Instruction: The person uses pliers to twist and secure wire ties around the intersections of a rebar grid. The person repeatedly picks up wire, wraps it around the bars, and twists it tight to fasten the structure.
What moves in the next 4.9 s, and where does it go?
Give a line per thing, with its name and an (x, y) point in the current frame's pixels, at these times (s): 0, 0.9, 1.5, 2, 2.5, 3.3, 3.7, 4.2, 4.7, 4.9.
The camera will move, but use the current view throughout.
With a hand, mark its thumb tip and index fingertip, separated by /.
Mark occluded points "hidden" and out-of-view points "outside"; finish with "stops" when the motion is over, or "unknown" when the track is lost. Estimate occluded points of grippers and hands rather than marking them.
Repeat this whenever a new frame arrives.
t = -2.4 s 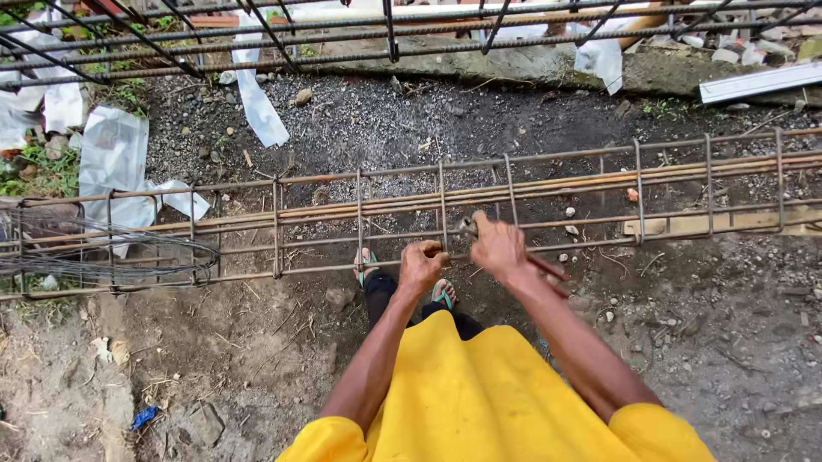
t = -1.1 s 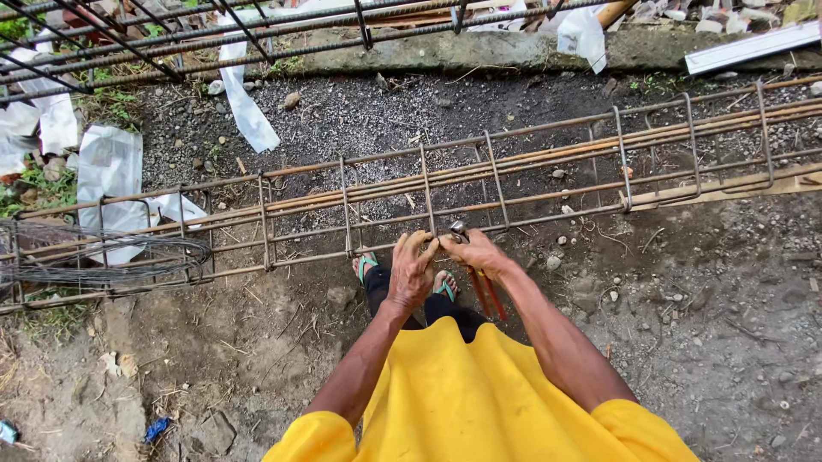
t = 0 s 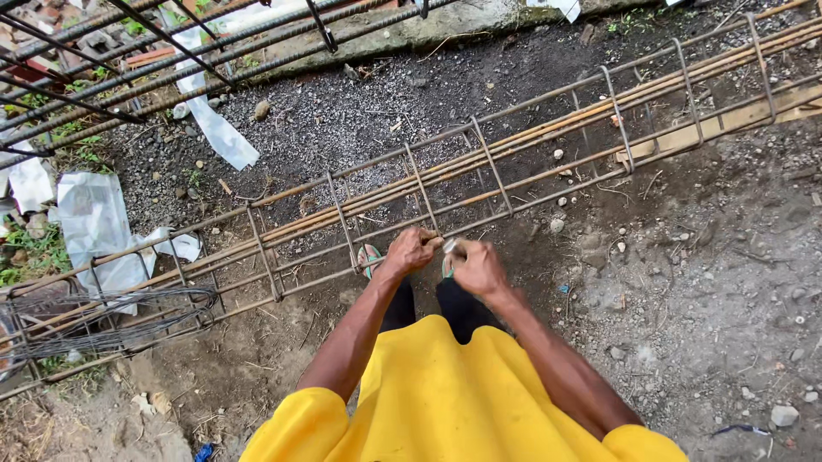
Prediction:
red-handled pliers: (460, 261) (501, 269) (507, 271) (486, 300) (480, 303) (491, 296) (485, 281) (509, 281) (555, 305) (564, 302)
left hand: (444, 242)/(440, 248) (442, 224)/(441, 241) (442, 226)/(441, 239) (444, 230)/(434, 247) (471, 255)/(481, 253) (482, 254)/(493, 270) (487, 246)/(489, 265) (525, 263)/(504, 281) (429, 158)/(404, 183) (423, 162)/(417, 176)
right hand: (450, 258)/(447, 262) (484, 270)/(484, 270) (495, 291)/(473, 246) (471, 295)/(460, 296) (469, 295)/(463, 313) (508, 322)/(492, 326) (507, 314)/(503, 301) (515, 303)/(509, 306) (555, 318)/(565, 334) (572, 330)/(570, 324)

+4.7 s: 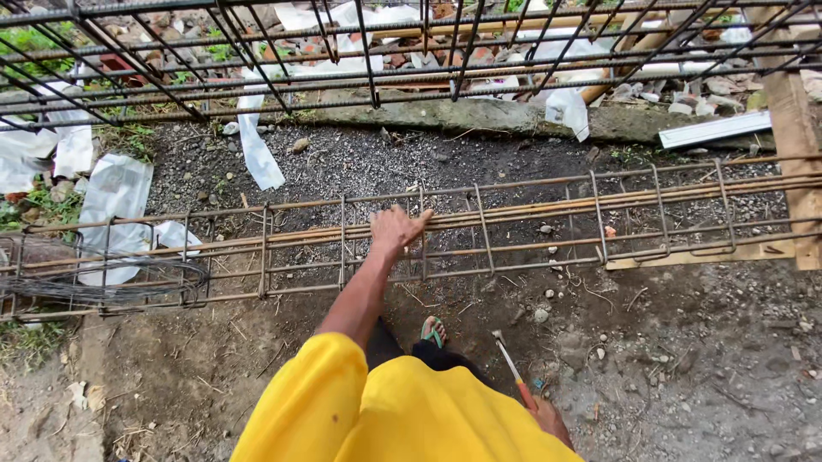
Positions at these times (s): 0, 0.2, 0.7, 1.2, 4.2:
red-handled pliers: (521, 382) (532, 384) (529, 381) (561, 367) (760, 272)
left hand: (431, 209)/(405, 227) (426, 213)/(418, 224) (433, 205)/(405, 228) (428, 205)/(408, 225) (445, 266)/(440, 265)
right hand: (520, 396)/(527, 416) (534, 413)/(534, 408) (527, 406)/(530, 397) (546, 388)/(543, 397) (754, 266)/(731, 283)

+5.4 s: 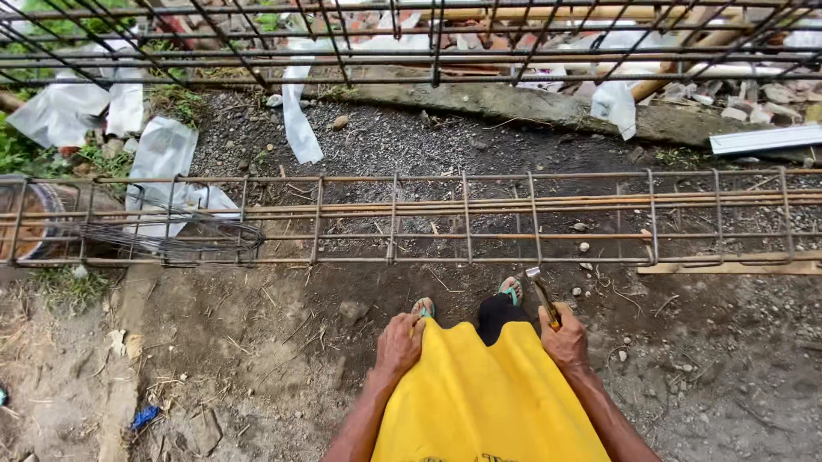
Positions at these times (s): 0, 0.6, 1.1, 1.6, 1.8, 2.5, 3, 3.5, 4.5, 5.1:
red-handled pliers: (550, 308) (563, 303) (558, 281) (538, 260) (502, 258) (420, 261) (341, 258) (334, 268) (358, 252) (368, 278)
coil of dark tie wire: (173, 236) (173, 236) (173, 236) (173, 236) (163, 252) (135, 261) (105, 268) (109, 267) (188, 255) (193, 259)
long thin strand of tie wire: hidden hidden hidden hidden hidden hidden hidden (278, 304) (288, 273) (318, 271)
left hand: (426, 321)/(422, 319) (467, 243)/(458, 257) (471, 251)/(463, 265) (273, 279)/(267, 281) (253, 279)/(250, 277) (239, 269)/(239, 278) (278, 265)/(282, 262) (317, 294)/(322, 285) (255, 271)/(245, 269) (298, 242)/(264, 249)
right hand: (540, 311)/(548, 311) (551, 307)/(554, 310) (549, 286)/(553, 291) (526, 271)/(530, 274) (489, 269)/(497, 277) (411, 274)/(418, 276) (331, 270)/(337, 273) (301, 271)/(321, 273) (360, 263)/(357, 275) (375, 289)/(373, 288)

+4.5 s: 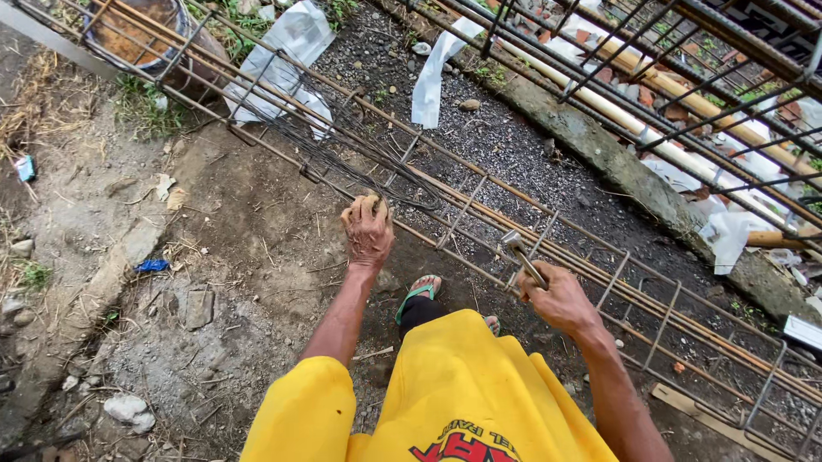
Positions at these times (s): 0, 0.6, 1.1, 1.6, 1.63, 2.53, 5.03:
red-handled pliers: (533, 269) (520, 295) (789, 356) (755, 333) (752, 332) (676, 282) hidden
coil of dark tie wire: (357, 164) (361, 171) (357, 168) (375, 175) (375, 174) (366, 179) (352, 167)
long thin strand of tie wire: (450, 244) (473, 257) (568, 359) (574, 373) (577, 373) hidden hidden
left hand: (392, 210)/(385, 203) (454, 211)/(414, 195) (441, 211)/(421, 220) (453, 221)/(429, 215) (455, 222)/(429, 213) (384, 120)/(410, 123) (416, 172)/(392, 165)
right hand: (528, 279)/(518, 288) (525, 310)/(517, 306) (752, 353)/(745, 358) outside/(820, 417) outside/(808, 405) (652, 271)/(652, 273) unknown

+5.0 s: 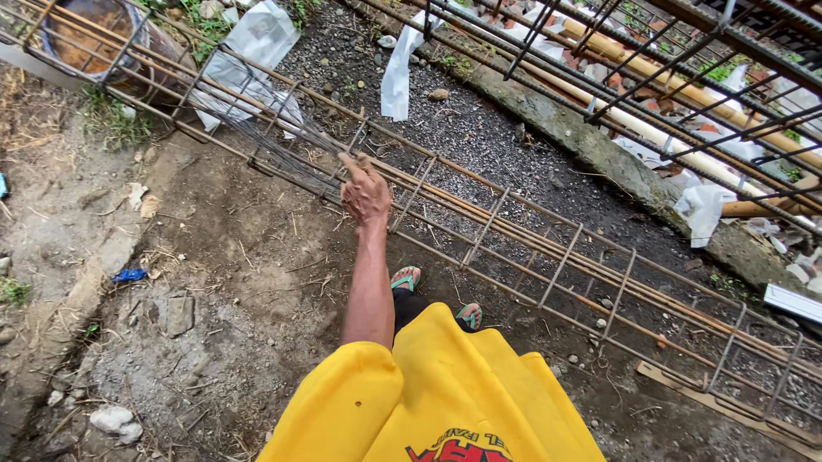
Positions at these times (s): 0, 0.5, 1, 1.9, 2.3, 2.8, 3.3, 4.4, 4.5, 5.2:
red-handled pliers: hidden hidden hidden (619, 366) (549, 415) (555, 435) (590, 442) (655, 403) (654, 397) (640, 388)
coil of dark tie wire: (298, 157) (289, 154) (280, 146) (287, 142) stops
long thin strand of tie wire: hidden hidden hidden (613, 251) (548, 217) (573, 233) (597, 256) (604, 358) (607, 358) (588, 359)
left hand: (363, 157)/(343, 154) (368, 173)/(342, 152) (371, 176)/(328, 157) (614, 222)/(633, 225) (549, 216)/(559, 217) (569, 241)/(575, 227) (590, 255)/(599, 247) (597, 354)/(595, 351) (598, 357)/(596, 357) (577, 360)/(575, 364)

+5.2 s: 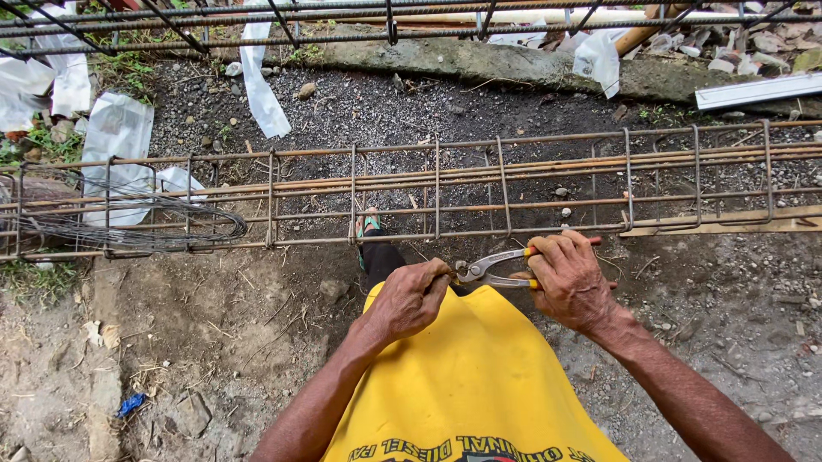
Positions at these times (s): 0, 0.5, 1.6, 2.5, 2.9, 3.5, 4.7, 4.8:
red-handled pliers: (532, 267) (534, 272) (543, 279) (509, 226) (477, 210) (445, 184) stops
long thin strand of tie wire: (455, 271) (457, 274) (509, 207) (438, 151) (433, 153) (438, 156) (432, 149) (432, 151)
left hand: (445, 278)/(446, 282) (450, 283)/(445, 290) (492, 191)/(514, 190) (443, 144)/(426, 165) (437, 150)/(429, 164) (434, 153)/(436, 154) (434, 141)/(434, 149) (432, 139)/(433, 147)
right hand: (524, 270)/(532, 264) (530, 272)/(544, 272) (527, 270)/(514, 264) (498, 212)/(493, 206) (473, 191)/(470, 188) (442, 161)/(441, 163) (437, 150)/(438, 165) (438, 150)/(439, 164)

